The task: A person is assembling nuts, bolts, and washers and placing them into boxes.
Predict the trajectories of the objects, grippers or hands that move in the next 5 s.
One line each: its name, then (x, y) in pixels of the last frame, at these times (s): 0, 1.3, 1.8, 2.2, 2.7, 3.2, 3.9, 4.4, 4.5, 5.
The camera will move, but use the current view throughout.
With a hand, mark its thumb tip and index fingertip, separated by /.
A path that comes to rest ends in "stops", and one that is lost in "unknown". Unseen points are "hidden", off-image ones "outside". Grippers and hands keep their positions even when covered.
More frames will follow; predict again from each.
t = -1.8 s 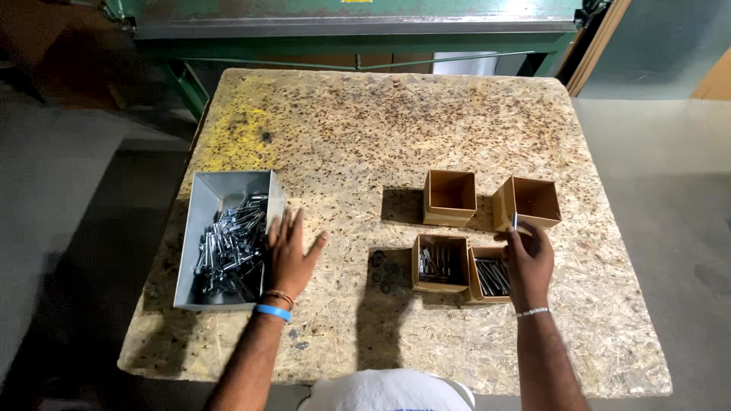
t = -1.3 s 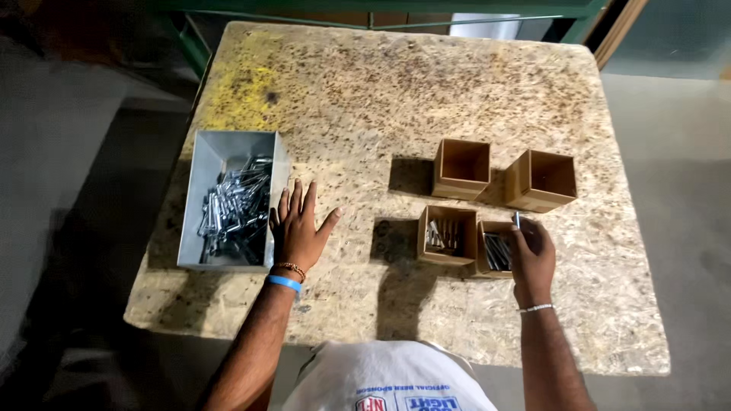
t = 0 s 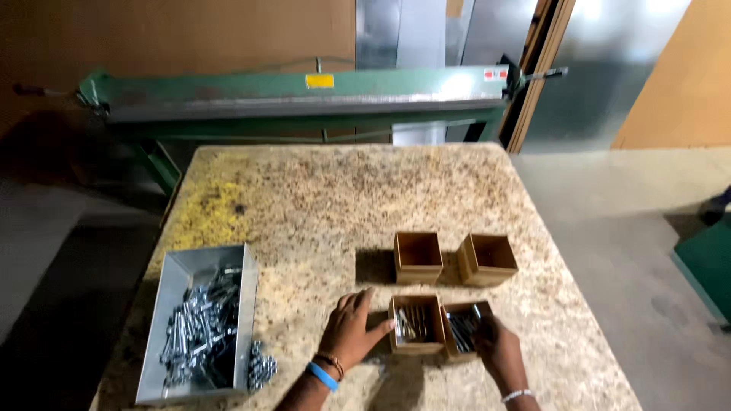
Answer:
steel bolt: (476, 314) (471, 300) (475, 320) (452, 306) (436, 321) (415, 341) (376, 355) (380, 371) (384, 365) (409, 331)
metal anchor sleeve: hidden hidden hidden hidden hidden (379, 343) (350, 351) (377, 372) (384, 365) (411, 332)
left hand: (392, 322)/(373, 288) (279, 325)/(252, 304) (292, 326)/(272, 311) (335, 335)/(321, 325) (345, 353)/(336, 343) (383, 351)/(378, 338) (349, 354)/(349, 343) (386, 381)/(379, 365) (371, 367)/(375, 341) (341, 341)/(328, 324)
right hand: (477, 341)/(478, 328) (464, 310)/(465, 305) (468, 326)/(477, 321) (447, 319)/(451, 302) (419, 319)/(420, 323) (399, 357)/(394, 342) (396, 357)/(387, 353) (386, 364)/(378, 360) (393, 362)/(387, 356) (419, 334)/(416, 331)

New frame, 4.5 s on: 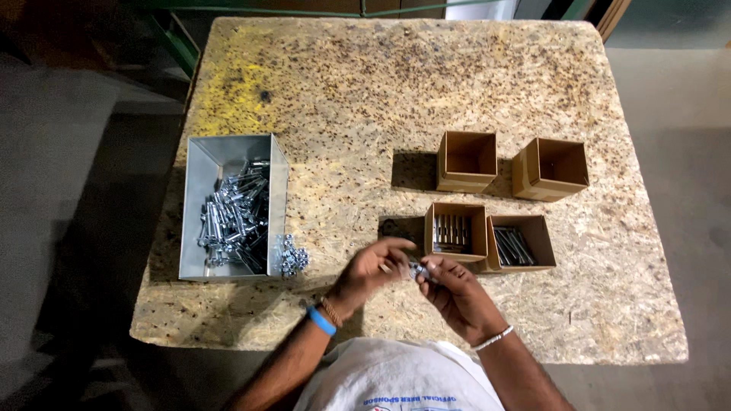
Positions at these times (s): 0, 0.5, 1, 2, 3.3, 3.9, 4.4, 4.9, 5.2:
steel bolt: (420, 271) (450, 240) (507, 225) (474, 228) (433, 248) (417, 248) (410, 260) (414, 265) (413, 267)
metal anchor sleeve: (420, 271) (451, 241) (510, 231) (476, 231) (435, 251) (421, 250) (412, 261) (416, 266) (416, 268)
flat steel washer: hidden hidden hidden hidden (429, 244) (414, 247) (401, 259) (397, 263) (395, 264)
left hand: (407, 273)/(413, 247) (375, 243)/(362, 225) (257, 184)/(257, 173) (398, 261)/(393, 261) (318, 259)/(317, 255) (333, 255)/(335, 250) (391, 261)/(392, 254) (391, 263)/(392, 253) (390, 264)/(390, 259)
right hand: (430, 269)/(424, 263) (460, 244)/(458, 241) (506, 218)/(502, 216) (481, 233)/(475, 228) (439, 248)/(440, 255) (424, 254)/(419, 254) (412, 264)/(406, 258) (409, 267)/(404, 263) (408, 269)/(407, 265)

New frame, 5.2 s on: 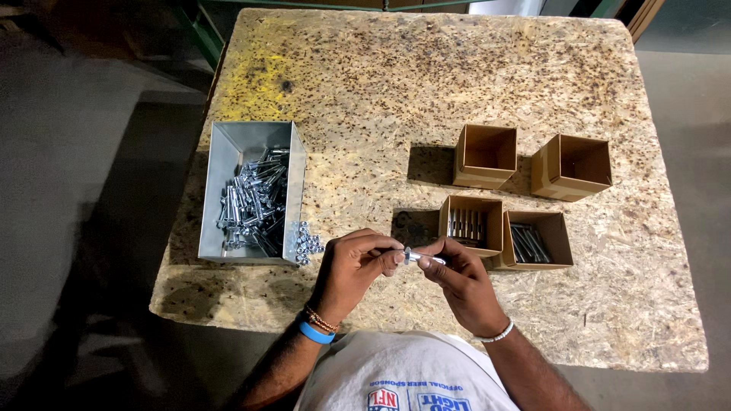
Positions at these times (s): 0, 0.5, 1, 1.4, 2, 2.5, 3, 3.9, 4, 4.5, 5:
steel bolt: (425, 258) (426, 262) (426, 262) (424, 264) (427, 263) (423, 256) (424, 248) (426, 252) (424, 255) (405, 266) (282, 222)
metal anchor sleeve: (428, 259) (428, 263) (428, 262) (427, 264) (429, 263) (426, 256) (428, 249) (429, 253) (425, 255) (407, 267) hidden
left hand: (403, 253)/(403, 248) (398, 253)/(402, 257) (405, 263)/(403, 249) (403, 267)/(405, 254) (401, 255)/(403, 257) (405, 257)/(405, 241) (399, 244)/(396, 227) (396, 240)/(399, 261) (396, 242)/(399, 261) (393, 262)/(393, 267) (280, 227)/(278, 224)
right hand: (420, 260)/(419, 256) (417, 266)/(420, 263) (419, 266)/(420, 263) (419, 264)/(419, 263) (419, 267)/(422, 265) (420, 259)/(418, 258) (419, 249)/(419, 247) (416, 256)/(420, 248) (417, 259)/(422, 251) (412, 258)/(417, 276) (490, 231)/(488, 218)

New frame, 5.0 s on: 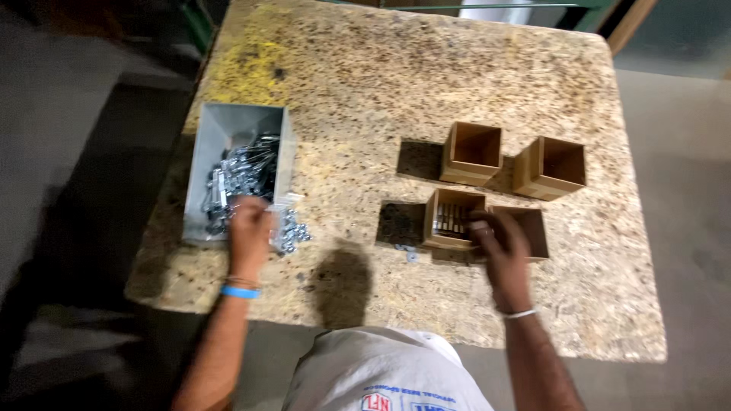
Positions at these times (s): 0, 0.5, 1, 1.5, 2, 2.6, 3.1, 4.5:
steel bolt: hidden hidden hidden (553, 221) (545, 239) (541, 241) (466, 237) (460, 253)
metal anchor sleeve: hidden hidden hidden hidden hidden hidden (408, 198) (465, 257)
left hand: (270, 212)/(268, 209) (297, 214)/(302, 212) (449, 234)/(442, 230) (456, 230)/(454, 229) (454, 225)/(454, 228) (452, 215)/(459, 218) (415, 199)/(414, 201) (407, 252)/(403, 251)
right hand: (479, 223)/(476, 211) (513, 233)/(512, 237) (510, 230)/(513, 237) (564, 233)/(552, 226) (555, 242)/(541, 232) (544, 243)/(535, 235) (473, 250)/(468, 238) (464, 258)/(468, 263)

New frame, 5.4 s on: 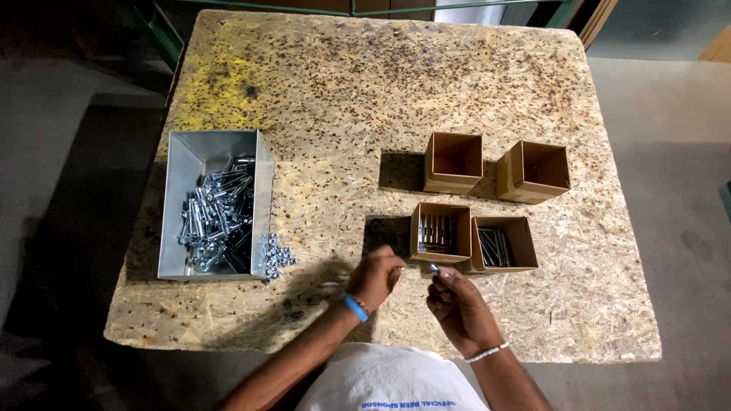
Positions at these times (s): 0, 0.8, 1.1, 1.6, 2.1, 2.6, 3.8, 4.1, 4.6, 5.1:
steel bolt: (436, 269) (390, 268) (393, 271) (394, 279) (392, 284) (400, 280) (394, 272) (391, 274) (380, 281) (214, 231)
metal anchor sleeve: (441, 274) (394, 275) (396, 278) (398, 284) (398, 286) (407, 282) (402, 272) (400, 274) (389, 281) hidden
flat steel washer: hidden (389, 265) (392, 269) (394, 276) (389, 283) (388, 277) (382, 269) (376, 273) (366, 281) hidden
steel hex nut: hidden hidden (269, 284) (309, 281) (380, 284) (381, 279) (376, 270) (370, 275) (360, 281) hidden
left hand: (392, 269)/(404, 271) (321, 283)/(317, 278) (279, 284)/(270, 284) (317, 280)/(309, 275) (383, 289)/(383, 278) (383, 288)/(385, 276) (376, 269)/(364, 281) (368, 274)/(358, 284) (361, 284)/(357, 279) (227, 230)/(220, 221)
right hand: (438, 275)/(450, 284) (396, 269)/(399, 275) (399, 275)/(404, 282) (400, 281)/(405, 286) (396, 289)/(396, 290) (395, 285)/(395, 286) (387, 275)/(387, 274) (383, 278)/(383, 277) (373, 286)/(375, 285) (433, 242)/(437, 232)

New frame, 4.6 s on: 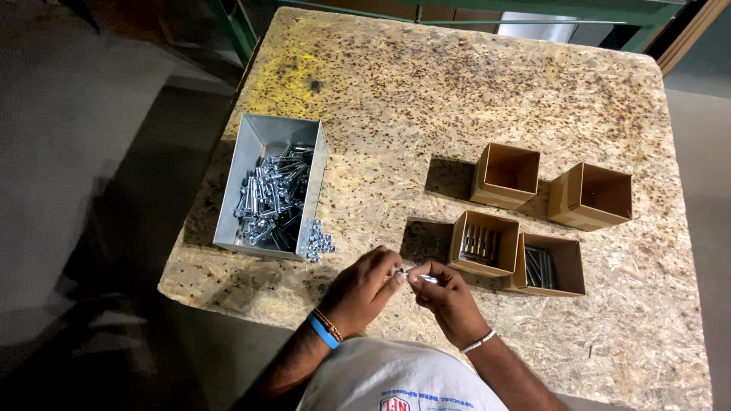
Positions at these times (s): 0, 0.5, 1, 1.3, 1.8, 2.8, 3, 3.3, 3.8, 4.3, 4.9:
steel bolt: (420, 276) (269, 206) hidden hidden hidden hidden hidden hidden hidden hidden hidden
left hand: (403, 275)/(399, 270) (280, 207)/(276, 198) (317, 226)/(327, 221) (358, 226)/(368, 223) (400, 239)/(410, 243) (489, 237)/(490, 237) (485, 239)/(486, 239) (490, 236)/(487, 237) (485, 233)/(485, 234) (481, 252)/(482, 256) (470, 254)/(470, 260)
right hand: (411, 281)/(413, 280) (478, 247)/(484, 238) (582, 268)/(584, 257) (537, 261)/(535, 261) (542, 260)/(541, 265) (532, 265)/(528, 261) (524, 264)/(527, 267) (530, 241)/(529, 240) (539, 248)/(544, 250) (521, 252)/(524, 252) (573, 261)/(567, 259)

